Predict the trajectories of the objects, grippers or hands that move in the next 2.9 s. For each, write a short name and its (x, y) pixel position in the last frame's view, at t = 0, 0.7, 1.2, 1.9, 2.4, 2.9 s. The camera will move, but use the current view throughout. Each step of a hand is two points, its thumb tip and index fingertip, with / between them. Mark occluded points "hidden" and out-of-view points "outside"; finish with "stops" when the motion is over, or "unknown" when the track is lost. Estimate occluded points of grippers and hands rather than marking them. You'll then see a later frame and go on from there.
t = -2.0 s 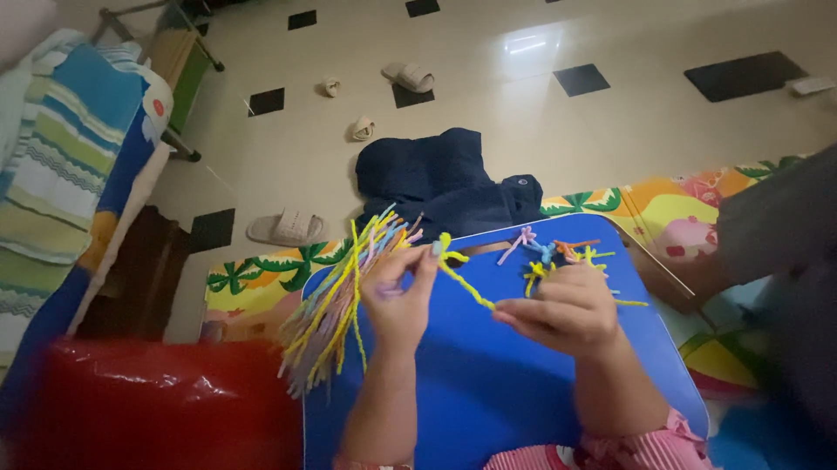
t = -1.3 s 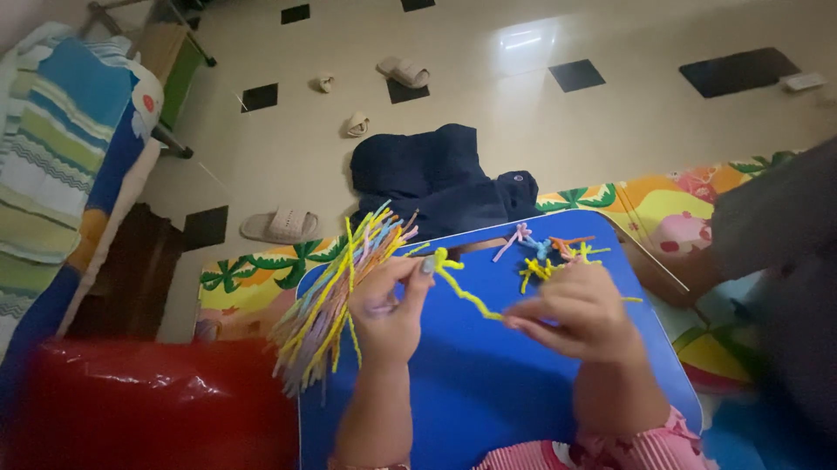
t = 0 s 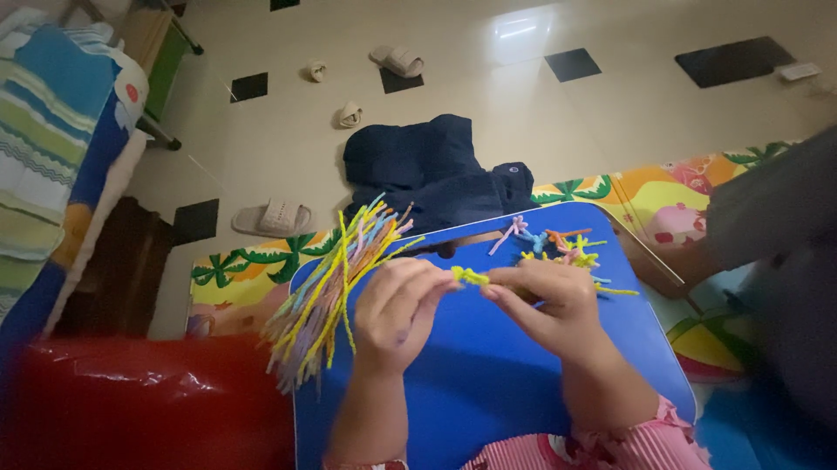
yellow pipe cleaner: (469, 277) (439, 258) (461, 254) (541, 264) (571, 257) (602, 269)
left hand: (456, 276)/(452, 274) (429, 242)/(431, 249) (454, 259)/(455, 262) (510, 283)/(515, 306) (524, 283)/(518, 311) (528, 308)/(532, 312)
right hand: (487, 286)/(479, 280) (470, 283)/(465, 285) (479, 271)/(469, 240) (621, 218)/(606, 214) (696, 205)/(686, 186) (771, 212)/(783, 189)

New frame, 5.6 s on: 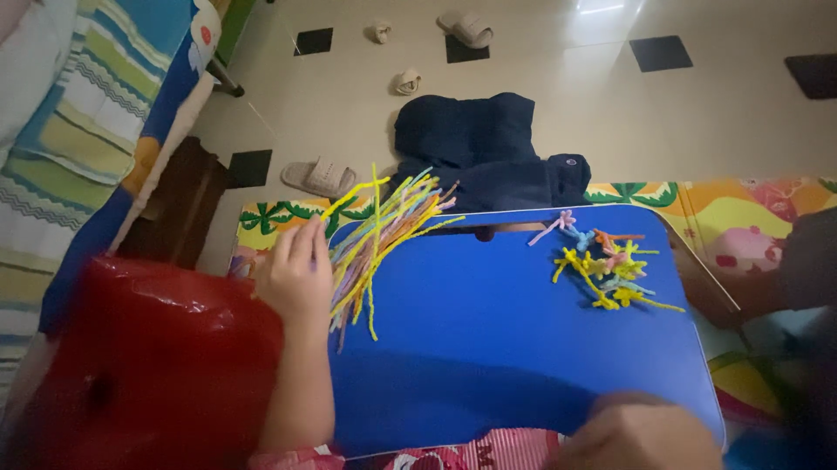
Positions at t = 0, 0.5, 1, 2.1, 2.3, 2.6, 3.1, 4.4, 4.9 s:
yellow pipe cleaner: (345, 200) (338, 198) (506, 249) (500, 227) (507, 218) (511, 227) (522, 193) (542, 225) (515, 231)
bunch of pipe cleaner flowers: (600, 264) (600, 264) (600, 264) (605, 253) (614, 238) (655, 227) (652, 241) stops
left hand: (318, 227)/(315, 221) (289, 221)/(304, 214) (486, 270)/(491, 257) (385, 278)/(400, 278) (382, 278)/(398, 279) (381, 275)/(398, 275) (448, 239)/(450, 235) (512, 256)/(514, 249) (511, 242)/(510, 237)

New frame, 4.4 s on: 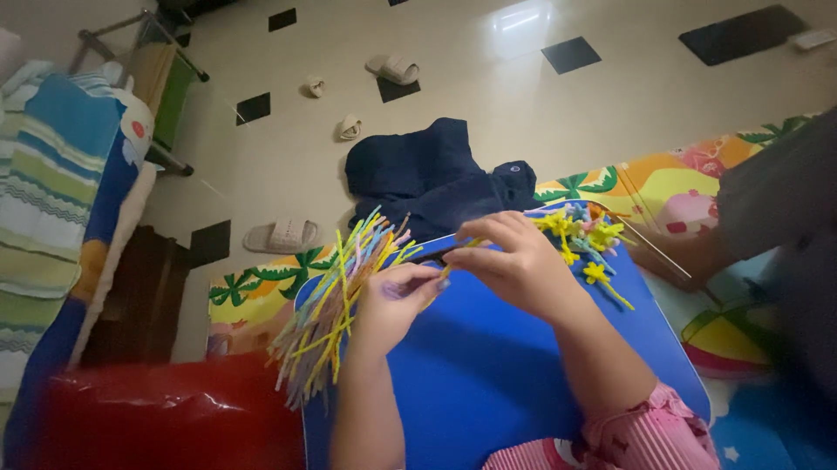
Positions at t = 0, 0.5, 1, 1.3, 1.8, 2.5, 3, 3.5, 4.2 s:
yellow pipe cleaner: (463, 252) (439, 264) (417, 268) (418, 273) (425, 277) (430, 323) (425, 301) (437, 307) (487, 220)
left hand: (447, 286)/(446, 279) (440, 274)/(438, 269) (419, 264)/(415, 265) (418, 261)/(417, 262) (423, 255)/(427, 261) (430, 263)/(429, 263) (431, 261)/(432, 262) (435, 267)/(437, 265) (441, 283)/(434, 274)
right hand: (454, 256)/(451, 256) (455, 257)/(448, 256) (428, 279)/(428, 282) (422, 280)/(423, 283) (423, 285)/(424, 273) (455, 254)/(445, 259) (450, 259)/(439, 268) (441, 264)/(433, 267) (441, 283)/(451, 281)

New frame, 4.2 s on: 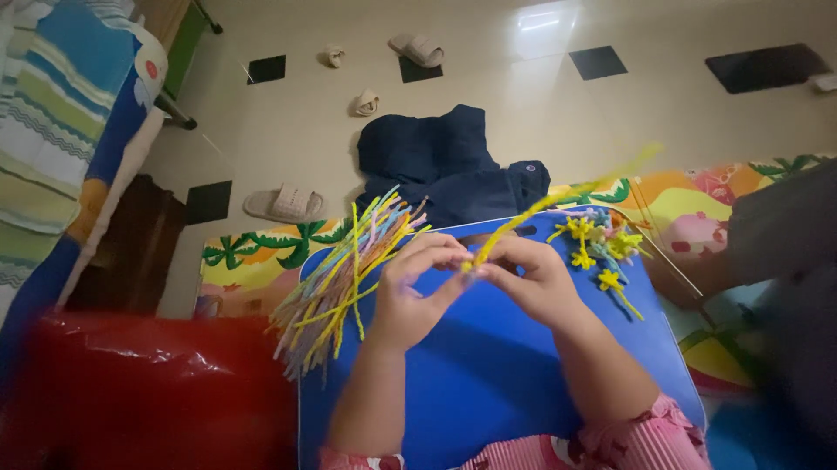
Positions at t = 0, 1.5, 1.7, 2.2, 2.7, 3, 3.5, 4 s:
yellow pipe cleaner: (530, 213) (507, 248) (521, 271) (511, 291) (490, 314) (486, 324) (497, 281) (484, 210)
left hand: (476, 270)/(470, 260) (458, 246)/(456, 245) (449, 242)/(446, 241) (452, 239)/(451, 240) (452, 242)/(436, 220) (459, 248)/(405, 204) (467, 253)/(395, 207) (484, 266)/(459, 225)
right hand: (471, 271)/(481, 270) (477, 256)/(483, 249) (464, 260)/(469, 253) (460, 263)/(459, 260) (481, 268)/(465, 269) (479, 256)/(470, 262) (469, 260)/(472, 257) (474, 262)/(481, 261)

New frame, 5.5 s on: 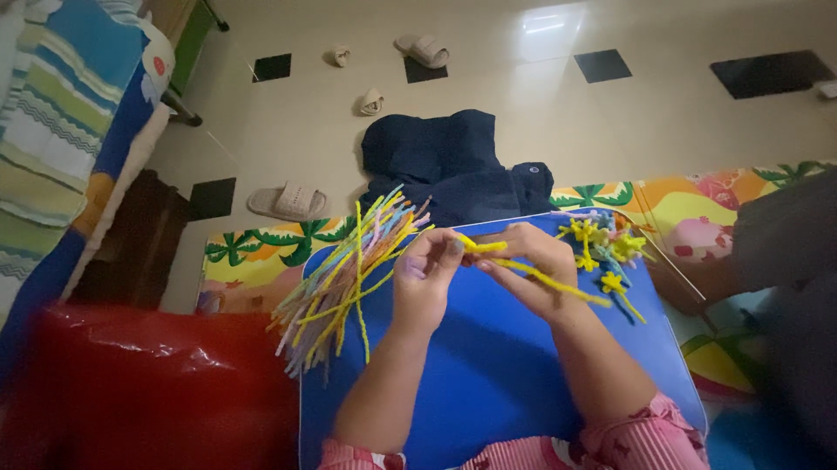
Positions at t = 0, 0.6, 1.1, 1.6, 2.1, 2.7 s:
yellow pipe cleaner: (515, 266) (468, 277) (479, 280) (484, 297) (513, 220) (514, 220)
left hand: (459, 244)/(463, 244) (458, 242)/(458, 248) (471, 253)/(447, 215) (471, 252)/(421, 204) (477, 255)/(431, 212) (489, 256)/(479, 246)
right hand: (473, 265)/(479, 258) (477, 257)/(467, 260) (487, 244)/(478, 251) (478, 248)/(475, 255) (477, 261)/(485, 260) (482, 253)/(485, 252)

